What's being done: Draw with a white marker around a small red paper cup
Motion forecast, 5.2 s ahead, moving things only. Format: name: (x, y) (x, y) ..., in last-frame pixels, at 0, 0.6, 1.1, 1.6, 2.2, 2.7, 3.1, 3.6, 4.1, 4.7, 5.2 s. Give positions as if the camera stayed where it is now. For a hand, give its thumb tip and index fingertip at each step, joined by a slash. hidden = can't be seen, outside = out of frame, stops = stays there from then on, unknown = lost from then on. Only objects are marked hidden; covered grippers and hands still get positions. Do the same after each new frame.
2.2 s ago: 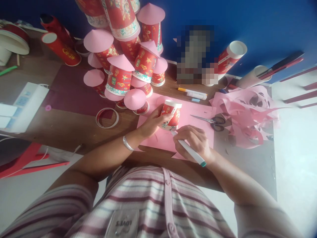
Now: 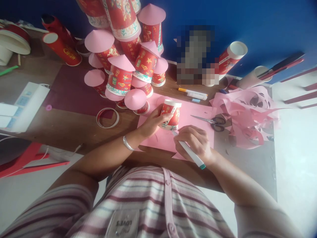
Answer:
white marker with green end: (190, 151) (190, 151) (189, 151) (196, 150) (192, 151) (191, 151) (192, 149) (190, 149) (190, 151) stops

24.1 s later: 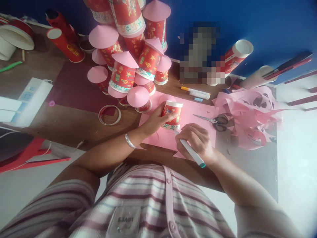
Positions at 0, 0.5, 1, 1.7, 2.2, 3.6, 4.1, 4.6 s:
small red patterned paper cup: (172, 115) (172, 115) (172, 115) (172, 116) (170, 114) (174, 111) (177, 111) (177, 113)
white marker with green end: (191, 149) (190, 151) (189, 150) (190, 153) (195, 142) (193, 131) (194, 132) (208, 134)
left hand: (177, 112)/(174, 108) (179, 113)/(174, 109) (181, 114)/(174, 109) (180, 115)/(174, 109) (176, 111)/(173, 107) (182, 124)/(180, 114) (184, 128)/(181, 106) (178, 130)/(184, 110)
right hand: (181, 137)/(177, 143) (180, 137)/(176, 142) (179, 136)/(175, 142) (179, 139)/(176, 145) (184, 131)/(181, 133) (189, 125)/(181, 123) (190, 125)/(182, 123) (198, 129)/(197, 111)

